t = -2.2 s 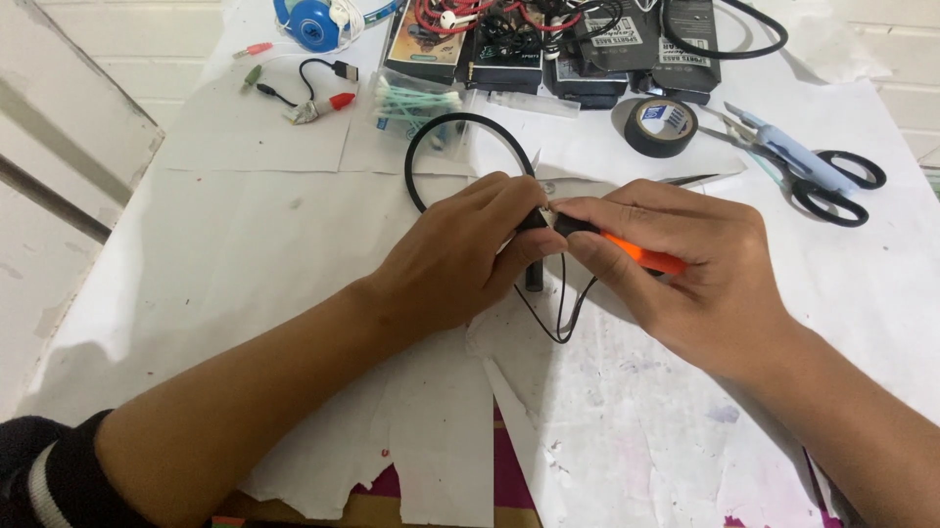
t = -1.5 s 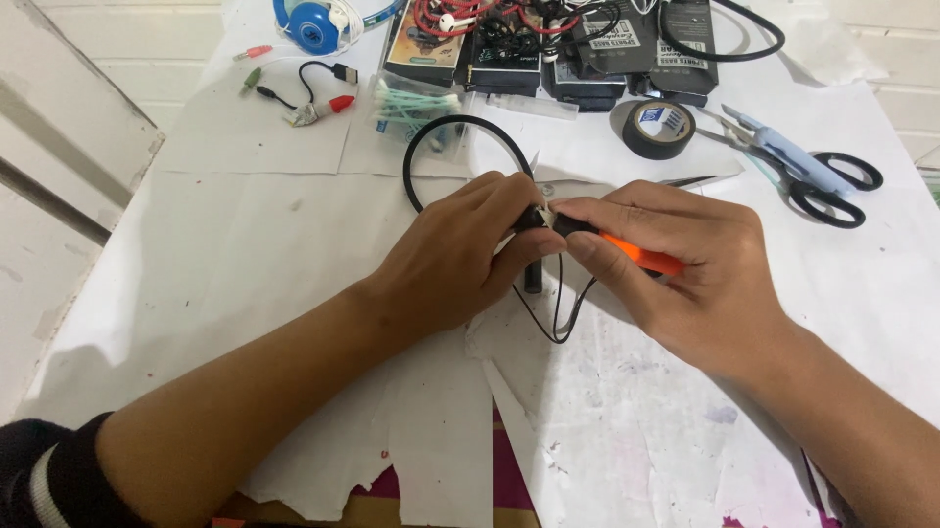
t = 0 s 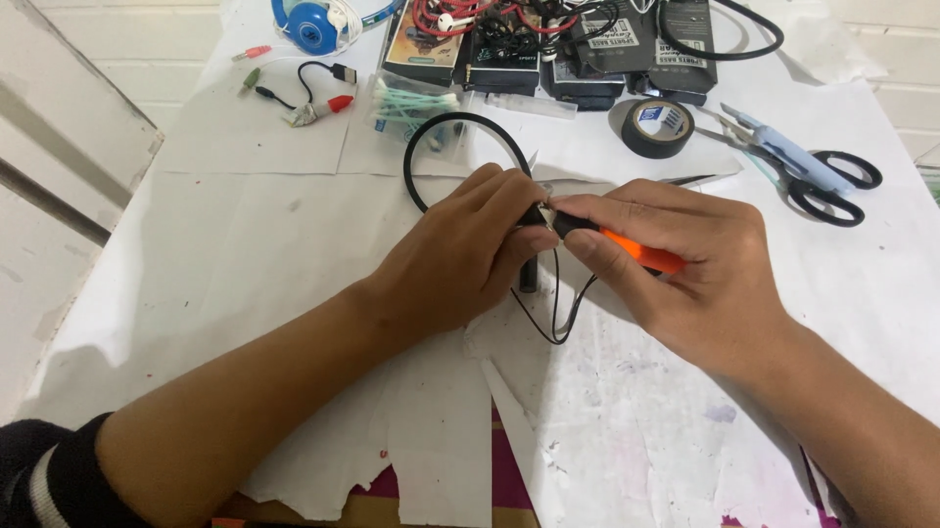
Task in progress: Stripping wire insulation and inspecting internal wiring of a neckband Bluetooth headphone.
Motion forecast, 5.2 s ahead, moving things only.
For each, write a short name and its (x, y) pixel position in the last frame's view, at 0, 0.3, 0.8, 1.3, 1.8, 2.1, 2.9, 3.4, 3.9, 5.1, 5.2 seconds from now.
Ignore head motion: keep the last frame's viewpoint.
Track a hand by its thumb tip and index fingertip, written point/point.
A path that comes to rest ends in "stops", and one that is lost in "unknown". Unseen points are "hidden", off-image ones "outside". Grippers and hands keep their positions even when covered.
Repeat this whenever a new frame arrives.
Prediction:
black neckband Bluetooth headphone: (521, 160) (520, 159) (520, 160) (515, 155) (518, 154) (512, 151) (509, 151) stops
left hand: (549, 233)/(540, 225) (546, 229)/(543, 223) (541, 226)/(550, 219) (547, 226)/(552, 212) stops

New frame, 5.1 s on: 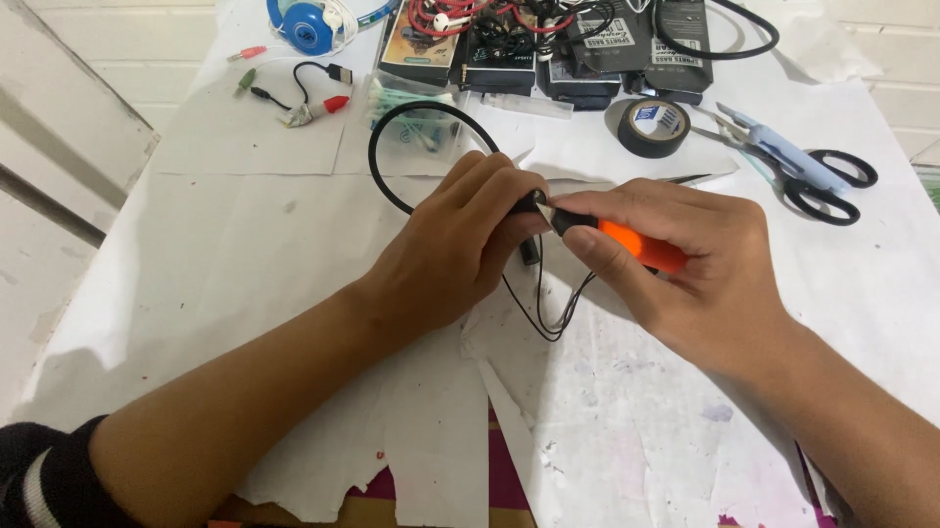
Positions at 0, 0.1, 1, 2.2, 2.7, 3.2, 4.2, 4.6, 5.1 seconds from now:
black neckband Bluetooth headphone: (495, 150) (495, 150) (498, 151) (519, 162) (521, 165) (523, 165) (520, 164) (517, 159) (517, 154)
orange and black utility knife: (661, 254) (661, 254) (664, 251) (662, 250) (662, 251) (663, 252) (687, 240) (695, 228) (693, 222)
left hand: (542, 220)/(544, 208) (543, 221)/(546, 208) (548, 225)/(548, 210) (537, 225)/(550, 210) (540, 229)/(551, 214) (539, 229)/(549, 221) (531, 215)/(538, 218) (544, 225)/(549, 222) (557, 250)/(562, 225)
right hand: (569, 232)/(555, 202) (570, 234)/(554, 200) (570, 227)/(554, 199) (566, 232)/(558, 196) (562, 234)/(561, 200) (564, 237)/(562, 199) (582, 224)/(580, 186) (601, 212)/(609, 191) (603, 224)/(604, 194)

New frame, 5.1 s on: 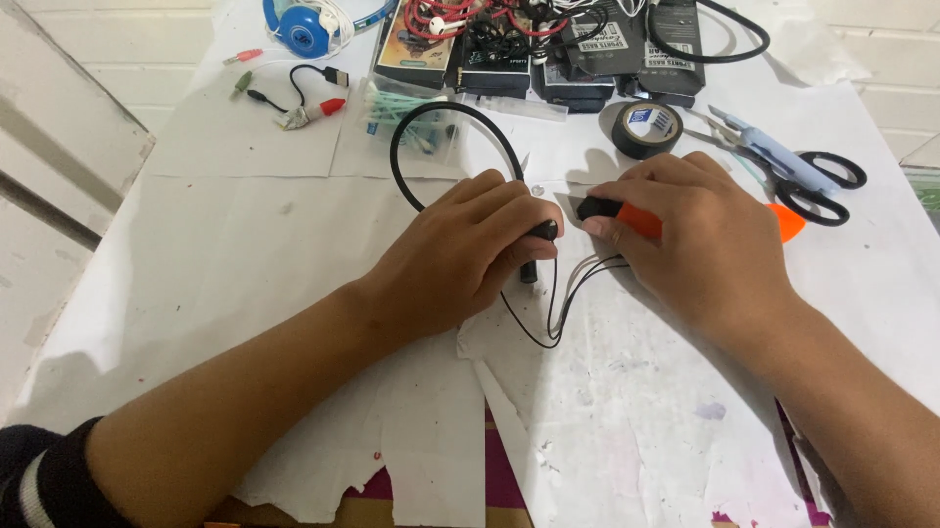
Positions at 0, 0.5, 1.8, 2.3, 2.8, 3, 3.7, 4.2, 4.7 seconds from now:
orange and black utility knife: (687, 221) (700, 219) (708, 222) stops
left hand: (553, 249)/(558, 225) (550, 246)/(554, 233) (552, 250)/(543, 245) (547, 243)/(545, 233) stops
right hand: (598, 223)/(599, 194) (618, 212)/(606, 182) (565, 210)/(577, 225) (568, 197)/(587, 224) (577, 196)/(587, 224) (577, 196)/(591, 225) (569, 204)/(586, 226) (572, 204)/(585, 226) (581, 211)/(582, 216)

